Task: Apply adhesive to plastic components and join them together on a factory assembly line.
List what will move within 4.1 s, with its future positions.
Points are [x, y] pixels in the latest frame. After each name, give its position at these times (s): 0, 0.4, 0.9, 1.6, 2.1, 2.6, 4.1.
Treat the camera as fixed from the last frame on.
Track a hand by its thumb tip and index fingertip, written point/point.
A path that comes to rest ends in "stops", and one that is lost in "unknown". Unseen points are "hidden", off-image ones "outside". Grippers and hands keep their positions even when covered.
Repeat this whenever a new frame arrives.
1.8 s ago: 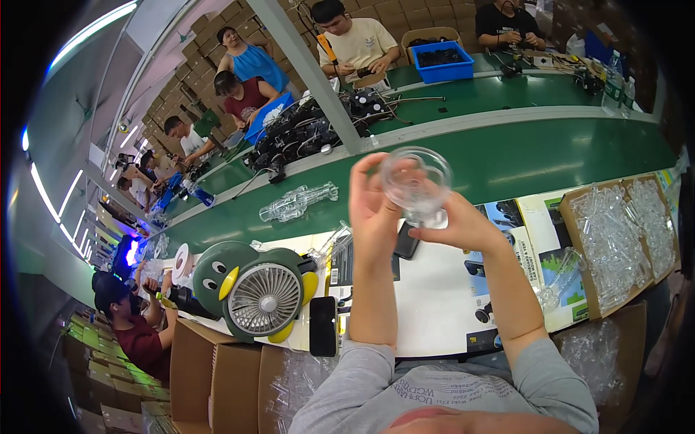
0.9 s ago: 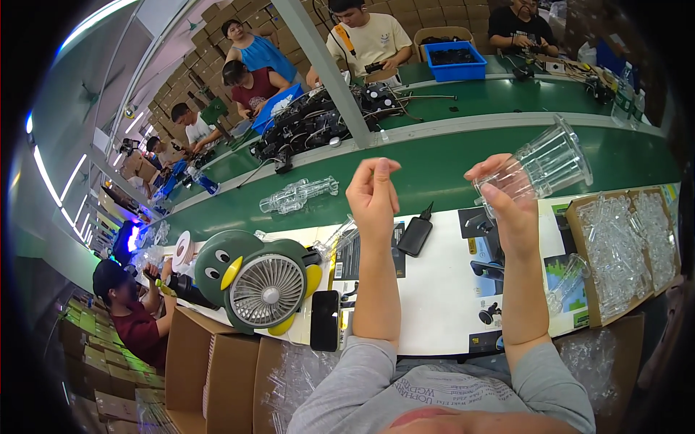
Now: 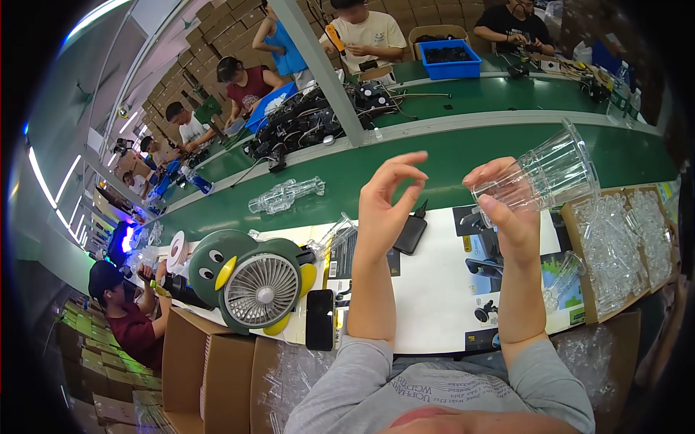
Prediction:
clear flared plastic tube: [538, 177] [533, 183] [534, 169] [472, 196] [474, 195] [464, 191] [528, 158]
left hand: [420, 174]/[422, 174] [414, 172]/[425, 175] [367, 169]/[380, 149] [437, 229]/[453, 199] [437, 227]/[452, 201] [438, 223]/[441, 193] [403, 162]/[403, 147]
right hand: [484, 200]/[486, 173] [482, 211]/[481, 181] [462, 198]/[466, 172] [427, 253]/[415, 215] [428, 257]/[417, 225] [429, 250]/[420, 217] [442, 192]/[444, 169]

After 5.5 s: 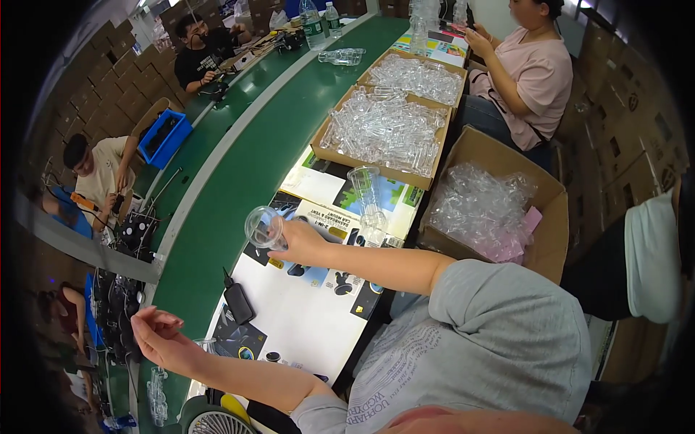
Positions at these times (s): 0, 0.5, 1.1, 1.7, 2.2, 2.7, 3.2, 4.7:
clear flared plastic tube: [269, 230] [269, 238] [268, 243] [261, 269] stops
left hand: [132, 321]/[148, 307] [136, 317]/[152, 306] [142, 318]/[162, 308] [201, 280]/[218, 275] [339, 390]/[337, 394] outside outside outside
right hand: [271, 255]/[276, 231] [278, 263]/[278, 241] [280, 268]/[271, 228] [334, 271]/[316, 239] [342, 288]/[329, 279] [345, 287]/[331, 283] [346, 286]/[334, 283] [343, 291]/[333, 290]

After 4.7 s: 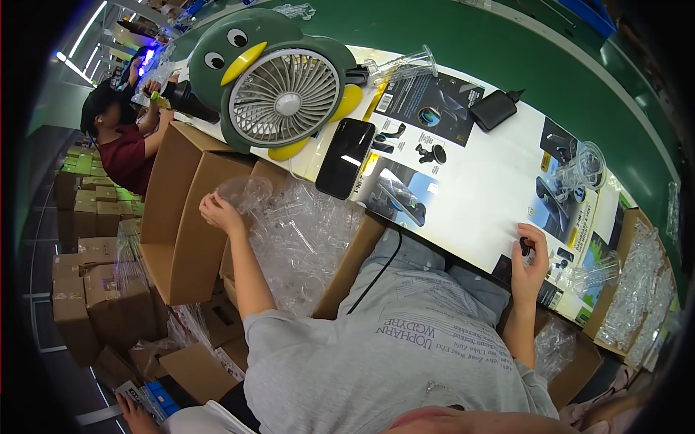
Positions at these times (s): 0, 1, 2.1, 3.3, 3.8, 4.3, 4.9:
crinkled clear plastic bag: [291, 233] [313, 229] [312, 231] [309, 233] [307, 233] [301, 232] [293, 231]
left hand: [215, 192]/[212, 194] [291, 183]/[288, 182] [285, 195]/[284, 195] [284, 203]/[278, 201] [267, 194]/[261, 191] [245, 192]/[240, 187] [221, 192]/[220, 202]

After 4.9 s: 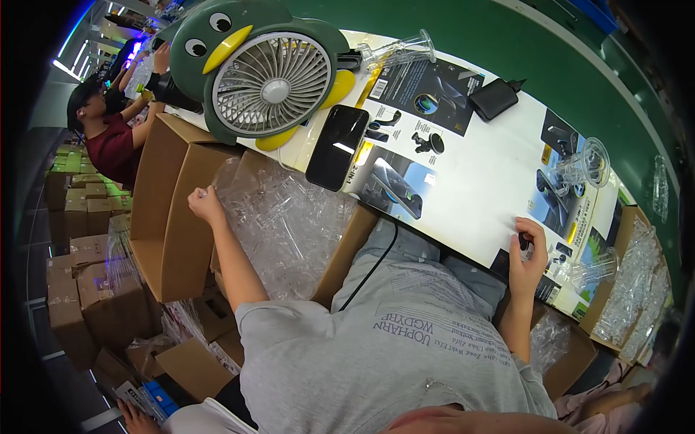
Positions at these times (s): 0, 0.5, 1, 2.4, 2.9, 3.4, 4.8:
crinkled clear plastic bag: [282, 225] [300, 230] [308, 223] [301, 230] [292, 229] [285, 226] [308, 230]
left hand: [209, 184]/[208, 194] [289, 176]/[285, 172] [306, 165]/[304, 154] [270, 180]/[265, 177] [242, 179]/[239, 175] [222, 181]/[223, 179] [325, 167]/[317, 153]

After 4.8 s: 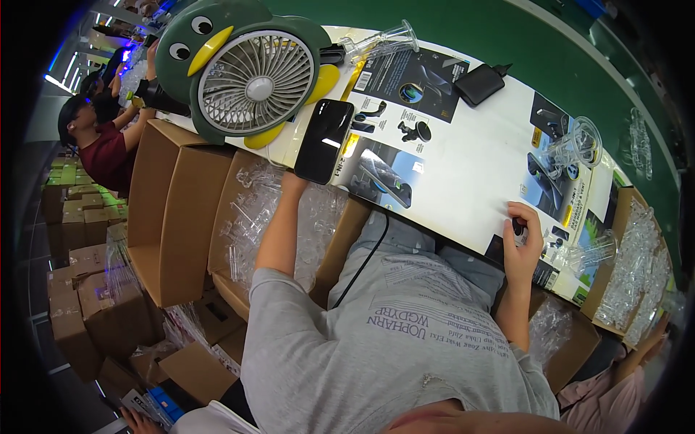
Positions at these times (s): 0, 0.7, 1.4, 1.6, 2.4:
crinkled clear plastic bag: [299, 230] [296, 228] [287, 226] [274, 231] [283, 232]
left hand: [312, 166]/[304, 152] [304, 172]/[295, 169] [248, 191]/[250, 196] [219, 198]/[221, 203] [240, 207]/[238, 208]

